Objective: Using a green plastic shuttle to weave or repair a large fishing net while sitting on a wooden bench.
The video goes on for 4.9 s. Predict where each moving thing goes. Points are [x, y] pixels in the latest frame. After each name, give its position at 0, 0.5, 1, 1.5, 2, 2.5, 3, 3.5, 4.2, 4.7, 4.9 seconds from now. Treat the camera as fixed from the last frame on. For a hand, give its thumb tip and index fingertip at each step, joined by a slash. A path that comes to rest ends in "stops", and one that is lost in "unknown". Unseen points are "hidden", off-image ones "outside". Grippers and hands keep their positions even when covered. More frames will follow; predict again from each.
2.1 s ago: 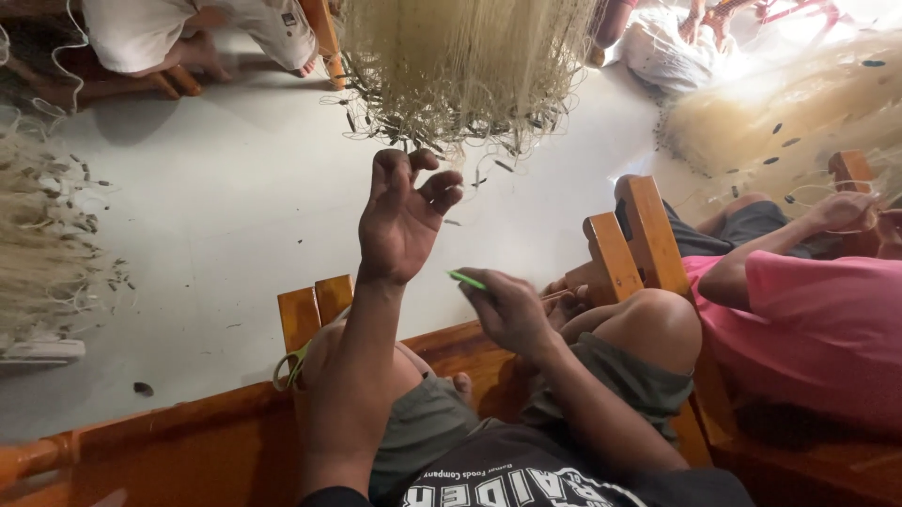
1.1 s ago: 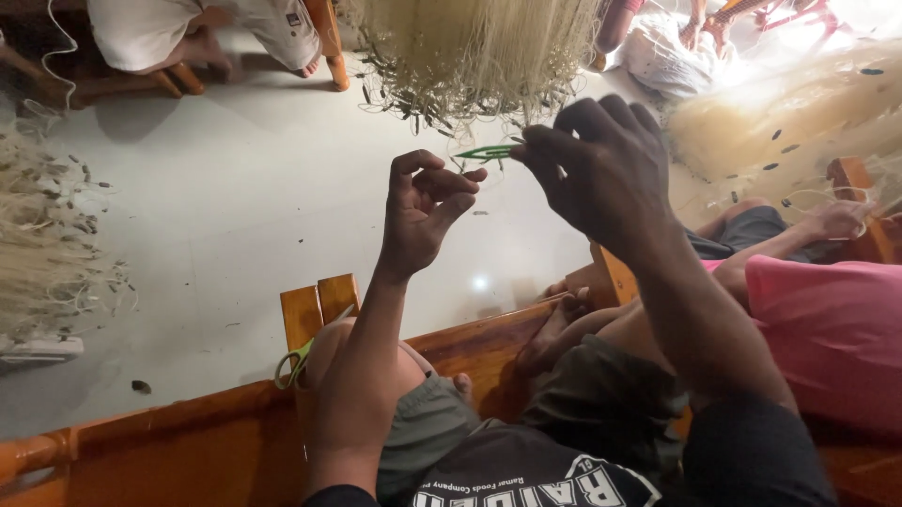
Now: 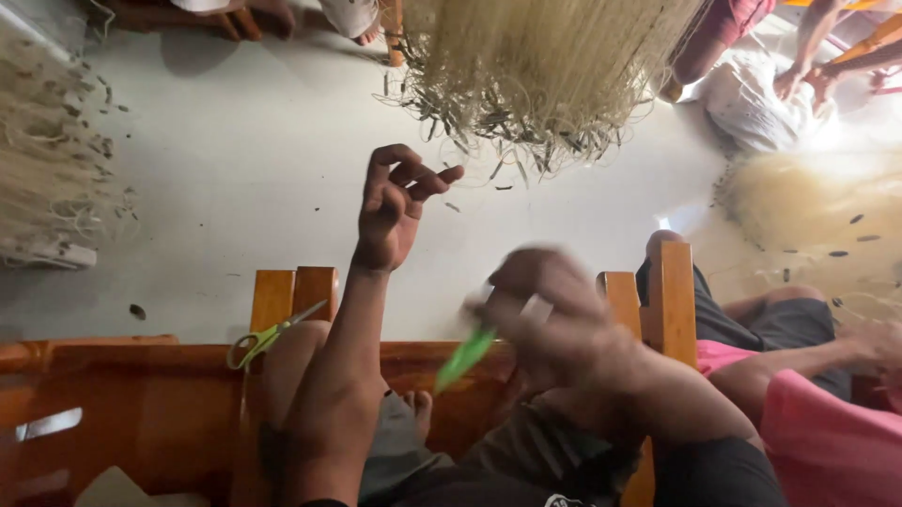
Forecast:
green plastic netting shuttle: [469, 353] [573, 175] [648, 220] [541, 268] [519, 305] [518, 326] [572, 356] [519, 356] [575, 227] [534, 220] [520, 252]
pale fishing net with sinkers: [536, 77] [601, 68] [538, 76] [528, 106] [527, 125] [521, 131] [506, 141] [494, 144] [526, 129] [543, 136] [550, 136]
left hand: [395, 199]/[414, 167] [513, 205]/[504, 168] [523, 181]/[514, 163] [529, 206]/[507, 186] [508, 213]/[509, 202] [499, 220]/[497, 212] [489, 228]/[486, 219] [524, 240]/[512, 218] [518, 205]/[530, 226] [536, 203]/[541, 196] [544, 210]/[547, 209]
right hand: [490, 417]/[473, 303] [586, 172]/[581, 168] [621, 230]/[612, 216] [539, 269]/[525, 245] [528, 299]/[507, 286] [522, 320]/[506, 316] [541, 341]/[517, 344] [518, 355]/[494, 316] [587, 222]/[592, 212] [537, 224]/[552, 201] [535, 238]/[544, 230]

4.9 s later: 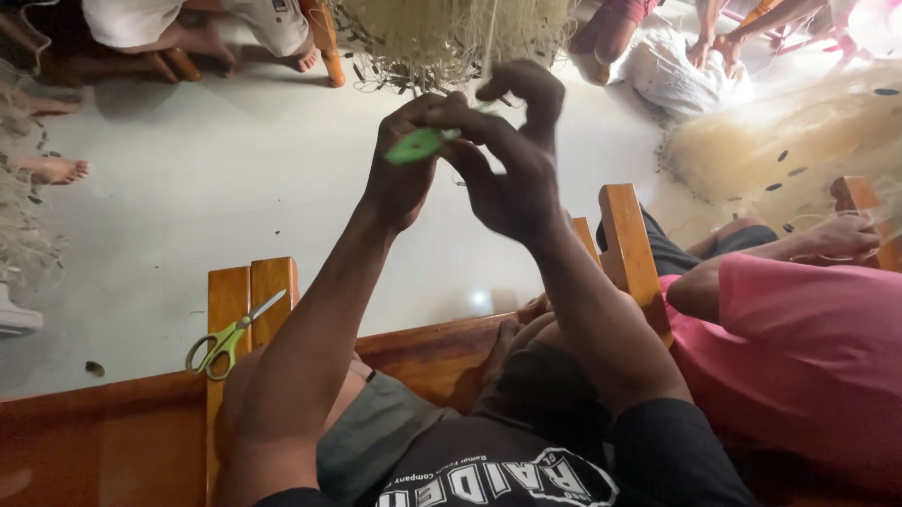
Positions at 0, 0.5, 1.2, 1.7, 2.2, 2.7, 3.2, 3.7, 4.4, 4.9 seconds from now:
green plastic netting shuttle: [420, 145] [507, 122] [426, 239] [443, 201] [426, 238] [448, 109] [353, 142] [307, 401] [459, 148] [440, 166]
pale fishing net with sinkers: [451, 39] [445, 61] [420, 76] [422, 74] [444, 59] [439, 50] [366, 53] [420, 68] [404, 69] [426, 59]
left hand: [461, 125]/[462, 123] [407, 94]/[415, 121] [405, 125]/[415, 117] [344, 104]/[340, 107] [379, 147]/[359, 130] [418, 146]/[365, 111] [420, 168]/[384, 120] [422, 162]/[402, 143] [353, 213]/[375, 140] [359, 191]/[417, 146]
right hand: [436, 132]/[438, 114] [485, 147]/[503, 133] [435, 237]/[418, 234] [450, 207]/[438, 193] [415, 253]/[409, 216] [469, 99]/[482, 98] [371, 141]/[347, 117] [347, 372]/[335, 371] [461, 150]/[470, 137] [421, 192]/[440, 116]

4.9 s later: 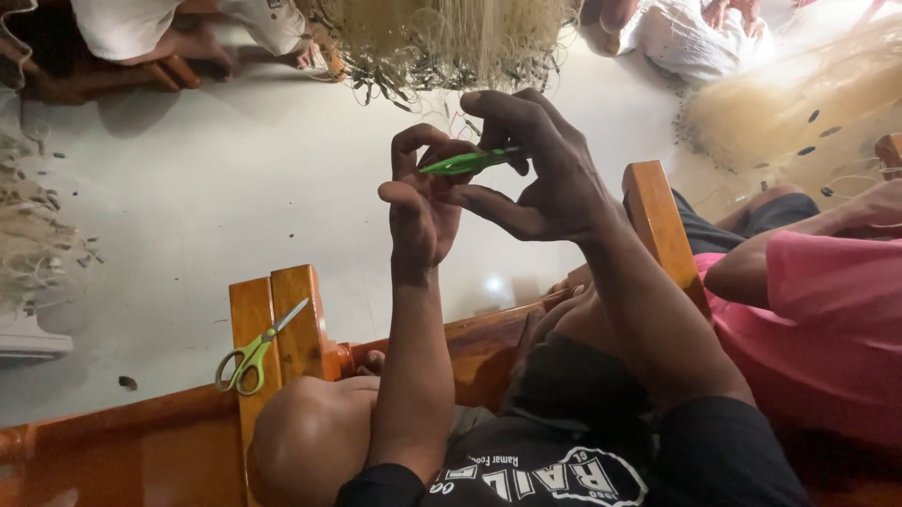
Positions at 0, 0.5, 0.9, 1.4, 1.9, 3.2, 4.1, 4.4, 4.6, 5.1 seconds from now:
green plastic netting shuttle: [472, 162] [819, 168] [442, 290] [444, 336] [459, 340] [474, 386] [545, 109] [530, 116] [488, 115] [729, 160]
pale fishing net with sinkers: [448, 46] [459, 40] [460, 49] [449, 72] [445, 82] [463, 54] [456, 55] [445, 57] [441, 55] [430, 48]
left hand: [386, 195]/[442, 141] [366, 156]/[417, 121] [437, 142]/[414, 114] [422, 147]/[413, 132] [425, 157]/[418, 148] [434, 127]/[438, 113] [457, 104]/[479, 130] [481, 111]/[496, 126] [514, 128]/[521, 117] [499, 86]/[510, 101]
right hand: [452, 192]/[470, 108] [771, 211]/[674, 184] [469, 264]/[432, 261] [475, 315]/[467, 324] [497, 320]/[490, 328] [485, 385]/[435, 351] [562, 105]/[568, 94] [547, 111]/[552, 100] [514, 121]/[505, 89] [702, 197]/[698, 186]

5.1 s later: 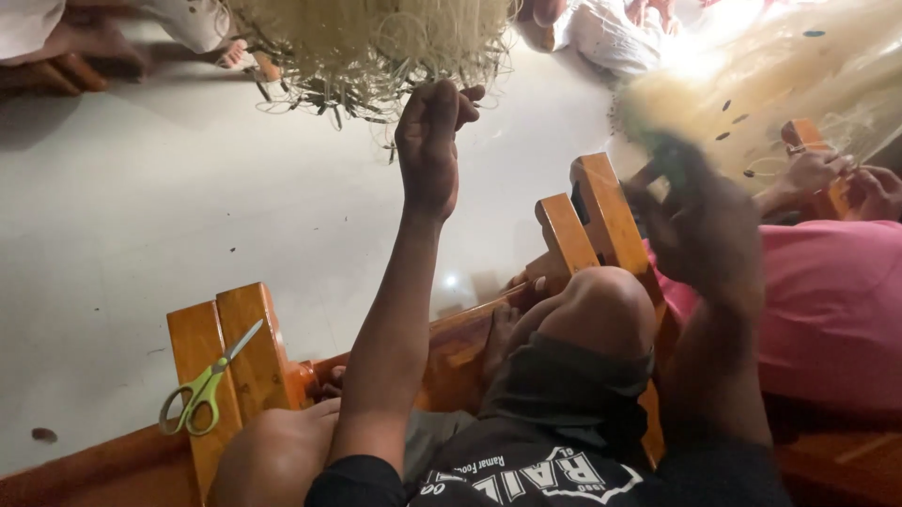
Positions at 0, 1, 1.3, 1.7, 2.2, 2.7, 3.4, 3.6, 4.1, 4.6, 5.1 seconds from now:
green plastic netting shuttle: [668, 158] [460, 329] [457, 343] [478, 342] [496, 254] [520, 271] [482, 299] stops
pale fishing net with sinkers: [374, 54] [401, 51] [407, 51] [407, 43] [401, 38] [401, 38] [391, 21] [392, 19] [406, 32] [403, 39] [385, 34]
left hand: [448, 92]/[460, 107] [454, 125]/[483, 140] [495, 138]/[489, 144] [492, 125]/[489, 126] [551, 303]/[570, 298] [558, 280]/[530, 307] [451, 44]/[462, 65] [413, 50]/[421, 61] [435, 73]/[445, 69] [381, 81]/[395, 86] [397, 98]/[374, 109]
right hand: [646, 193]/[643, 183] [468, 335]/[450, 321] [466, 346]/[451, 340] [499, 347]/[479, 335] [523, 288]/[523, 255] [516, 283]/[503, 259] [487, 308]/[470, 285] stops

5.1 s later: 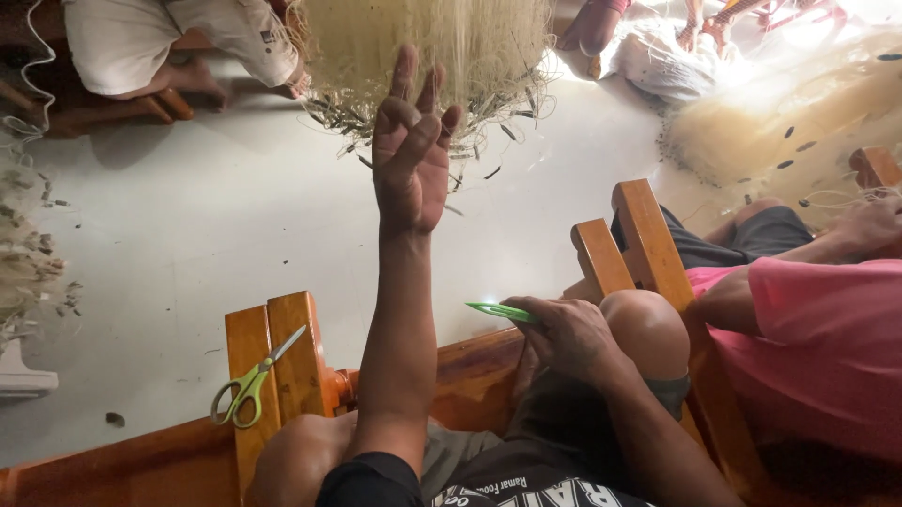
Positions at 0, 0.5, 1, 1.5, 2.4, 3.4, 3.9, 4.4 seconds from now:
green plastic netting shuttle: [509, 313] [505, 320] [572, 199] [647, 72] [487, 215] [461, 240] [487, 224] [442, 366]
pale fishing net with sinkers: [426, 68] [422, 50] [445, 42] [424, 38] [439, 58] [428, 59] [435, 55] [426, 62]
left hand: [435, 123]/[414, 133] [454, 95]/[424, 90] [355, 20]/outside [321, 55]/[316, 60] [267, 43]/[244, 50] [333, 79]/[329, 72] [331, 74]/[342, 81] [452, 150]/[409, 124]
right hand: [515, 322]/[504, 302] [511, 330]/[496, 309] [607, 225]/[593, 228] [630, 81]/[639, 120] [495, 220]/[500, 223] [477, 237]/[490, 247] [503, 224]/[509, 232] [472, 348]/[469, 330]

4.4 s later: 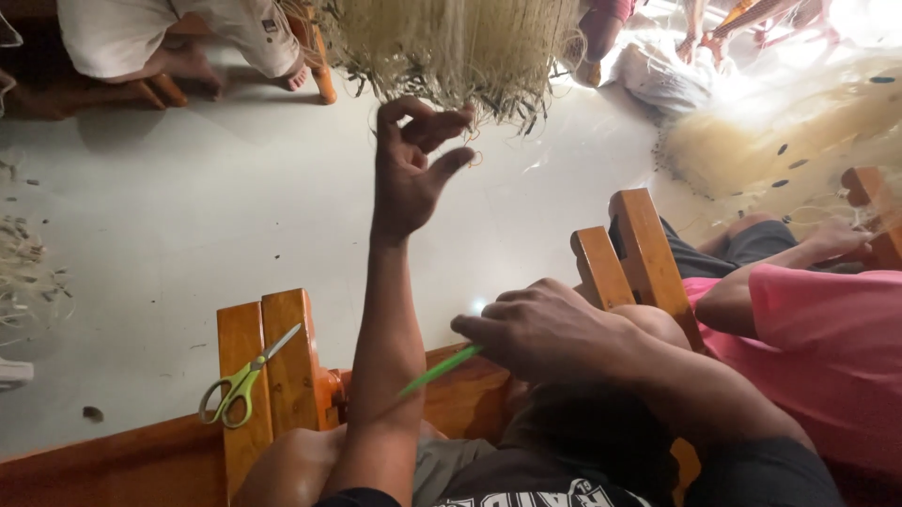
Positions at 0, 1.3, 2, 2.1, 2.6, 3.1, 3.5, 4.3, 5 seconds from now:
green plastic netting shuttle: [448, 365] [403, 481] [465, 154] [475, 142] [488, 181] [436, 296] [445, 311] [441, 336] [515, 123]
pale fishing net with sinkers: [448, 56] [438, 73] [432, 63] [436, 59] [443, 65] [457, 81] [457, 92] [443, 82] [442, 63]
left hand: [468, 147]/[426, 119] [456, 155]/[426, 132] [391, 157]/[425, 131] [409, 147]/[431, 130] [419, 139]/[419, 124] [454, 147]/[446, 130] [463, 153]/[458, 141] [471, 152]/[448, 120] [436, 112]/[457, 135]
right hand: [478, 348]/[476, 330] [390, 445]/[384, 442] [489, 155]/[483, 134] [478, 152]/[479, 103] [492, 196]/[478, 178] [482, 278]/[475, 283] [486, 285]/[491, 298] [468, 302]/[437, 297] [536, 121]/[546, 115]

